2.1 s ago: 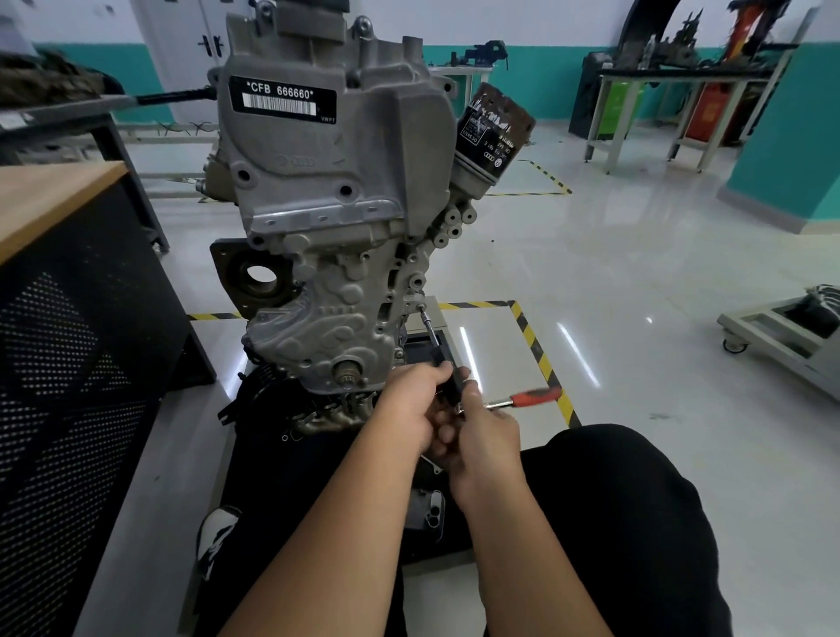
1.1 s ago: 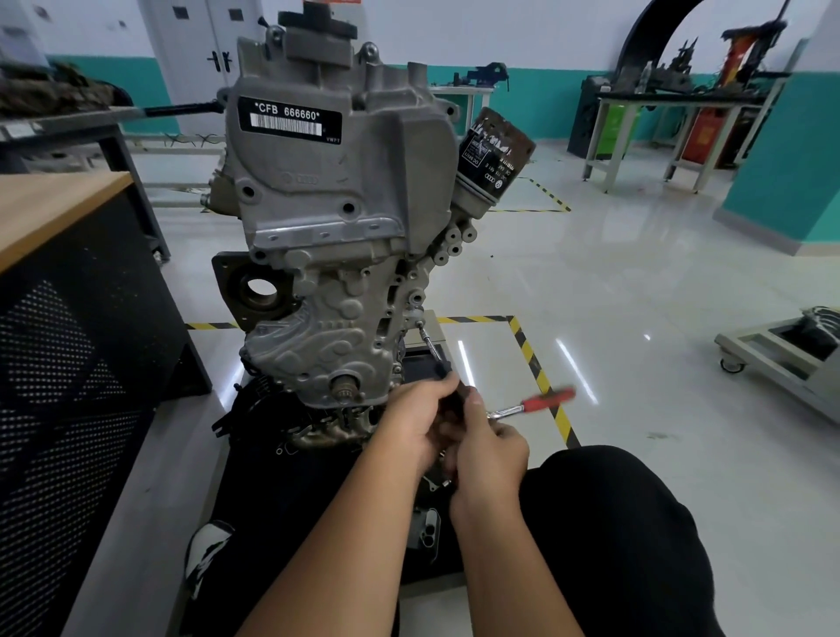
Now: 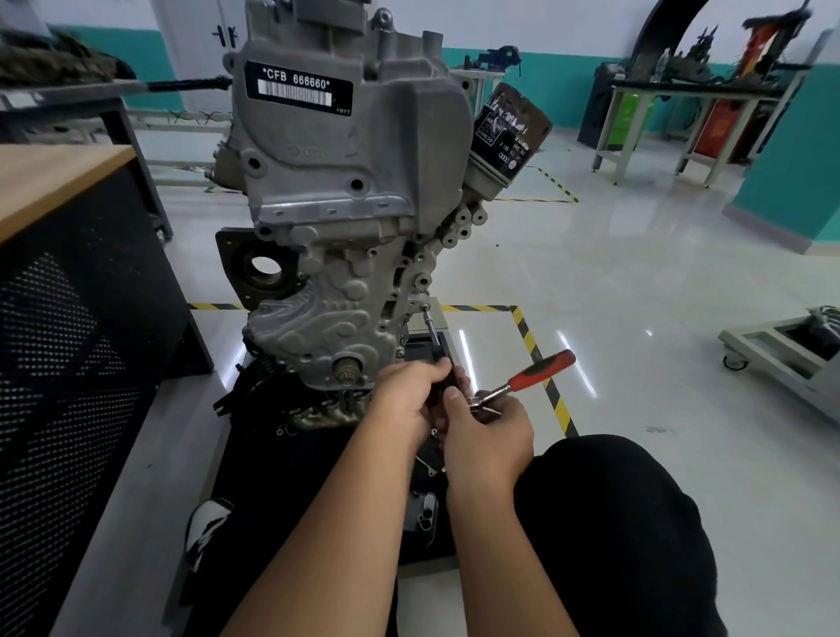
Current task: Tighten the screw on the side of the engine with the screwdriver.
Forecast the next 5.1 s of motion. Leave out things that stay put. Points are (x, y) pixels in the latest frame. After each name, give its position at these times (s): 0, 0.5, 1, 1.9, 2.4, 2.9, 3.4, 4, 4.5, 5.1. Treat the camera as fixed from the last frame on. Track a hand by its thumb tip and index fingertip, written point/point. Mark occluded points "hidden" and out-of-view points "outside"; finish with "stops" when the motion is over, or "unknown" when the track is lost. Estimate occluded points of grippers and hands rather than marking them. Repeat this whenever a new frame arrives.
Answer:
red-handled ratchet with black screwdriver extension: (478, 401) (466, 387) (481, 389) (480, 406) (463, 383) (464, 402) (472, 398) (479, 404) (465, 395) (477, 406)
right hand: (451, 390)/(463, 404) (440, 390)/(460, 400) (456, 376)/(455, 405) (454, 383)/(455, 407) (447, 381)/(468, 397) (467, 379)/(449, 409) (444, 386)/(457, 399) (453, 385)/(454, 410) (440, 389)/(456, 403) (453, 388)/(455, 409)

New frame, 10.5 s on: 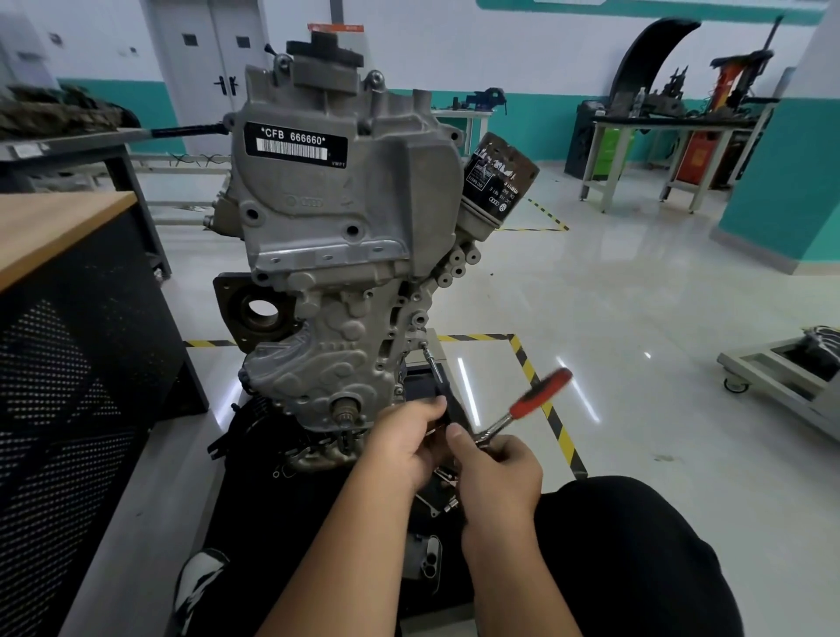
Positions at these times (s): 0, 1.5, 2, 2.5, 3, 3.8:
right hand: (451, 428)/(468, 456) (445, 432)/(456, 454) (449, 432)/(447, 468) (452, 434)/(456, 450) stops

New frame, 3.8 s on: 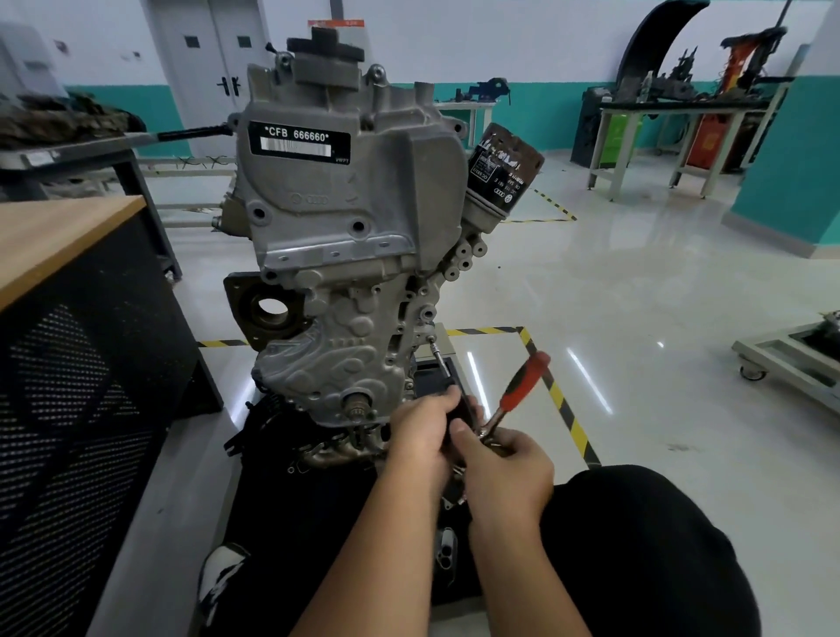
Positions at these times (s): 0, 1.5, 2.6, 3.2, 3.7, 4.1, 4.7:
red-handled ratchet with black screwdriver extension: (484, 432) (502, 423) (490, 425) (490, 437) (501, 393) (506, 349) (527, 321)
left hand: (464, 397)/(469, 405) (461, 394)/(468, 402) (441, 342)/(446, 342) (439, 341)/(446, 344) (469, 293)/(477, 304) (471, 276)/(478, 283) (472, 273)/(481, 278)
right hand: (454, 423)/(467, 441) (477, 402)/(465, 422) (456, 407)/(474, 411) (446, 412)/(461, 425) (473, 381)/(487, 391) (491, 345)/(505, 360) (515, 304)/(536, 315)

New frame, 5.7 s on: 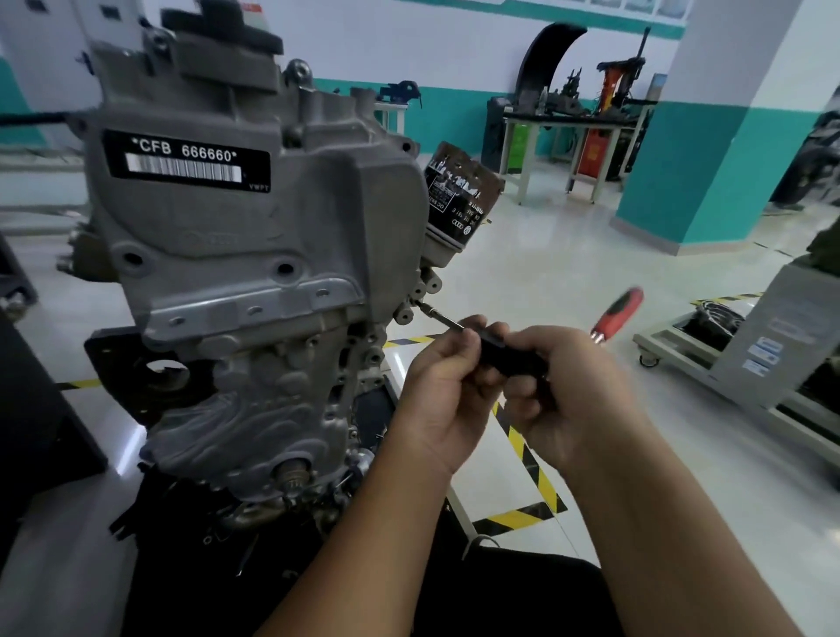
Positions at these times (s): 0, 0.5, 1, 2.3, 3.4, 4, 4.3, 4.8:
left hand: (482, 334)/(492, 325) (483, 329)/(494, 334) (492, 337)/(500, 332) (498, 319)/(498, 319) (508, 327)/(502, 323) (489, 329)/(488, 327) (497, 322)/(493, 326) (464, 311)/(477, 315)
right hand: (505, 339)/(507, 345) (515, 336)/(510, 351) (537, 327)/(534, 348) (557, 335)/(541, 386) (520, 371)/(546, 348) (536, 341)/(541, 380) (519, 350)/(542, 363) (553, 329)/(547, 368)

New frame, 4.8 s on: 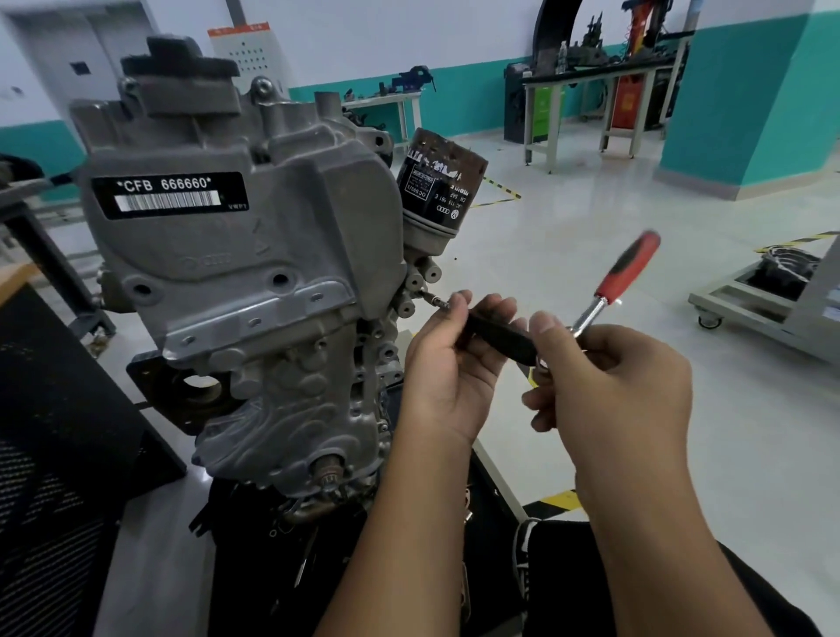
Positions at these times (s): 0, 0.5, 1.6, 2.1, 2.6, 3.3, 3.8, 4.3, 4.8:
red-handled ratchet with black screwdriver extension: (522, 349) (528, 348) (557, 358) (571, 352) (543, 350) (546, 348) (537, 347) stops
left hand: (463, 297)/(477, 300) (427, 287)/(443, 283) (426, 288)/(439, 290) (434, 290)/(440, 290) (430, 291)/(439, 300) (426, 280)/(449, 291) (430, 286)/(446, 291) stops
right hand: (542, 306)/(543, 346) (548, 315)/(545, 357) (582, 319)/(583, 346) (600, 315)/(597, 346) (566, 318)/(563, 343) (575, 318)/(574, 340) (564, 319)/(572, 342) (562, 320)/(576, 337) (557, 323)/(573, 338)

